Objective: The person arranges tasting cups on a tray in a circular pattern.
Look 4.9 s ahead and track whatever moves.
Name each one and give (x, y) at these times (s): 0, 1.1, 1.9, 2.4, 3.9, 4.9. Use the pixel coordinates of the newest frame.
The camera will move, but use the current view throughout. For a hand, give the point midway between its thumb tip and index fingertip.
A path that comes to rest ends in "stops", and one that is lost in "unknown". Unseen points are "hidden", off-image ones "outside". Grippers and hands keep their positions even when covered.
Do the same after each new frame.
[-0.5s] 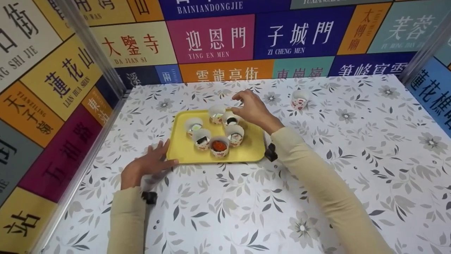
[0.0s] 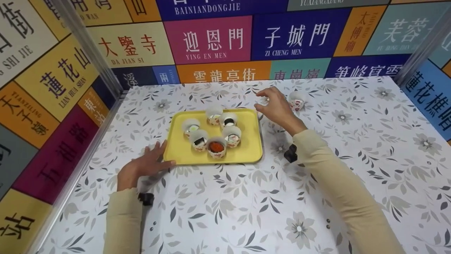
white paper tasting cup with red pattern: (297, 102) (297, 102) (297, 102) (298, 100) (272, 98) (220, 93)
right hand: (259, 98) (306, 96) (306, 96) (305, 95) (277, 93) (224, 88)

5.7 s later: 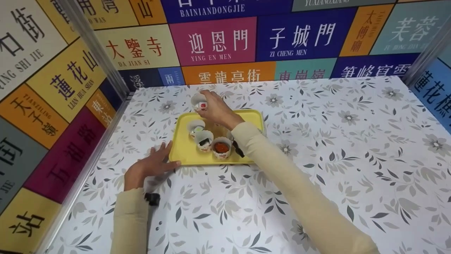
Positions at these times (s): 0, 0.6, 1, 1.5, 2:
white paper tasting cup with red pattern: (200, 103) (199, 108) (201, 109) (201, 113) (201, 117)
right hand: (203, 99) (202, 102) (204, 104) (207, 109) (209, 112)

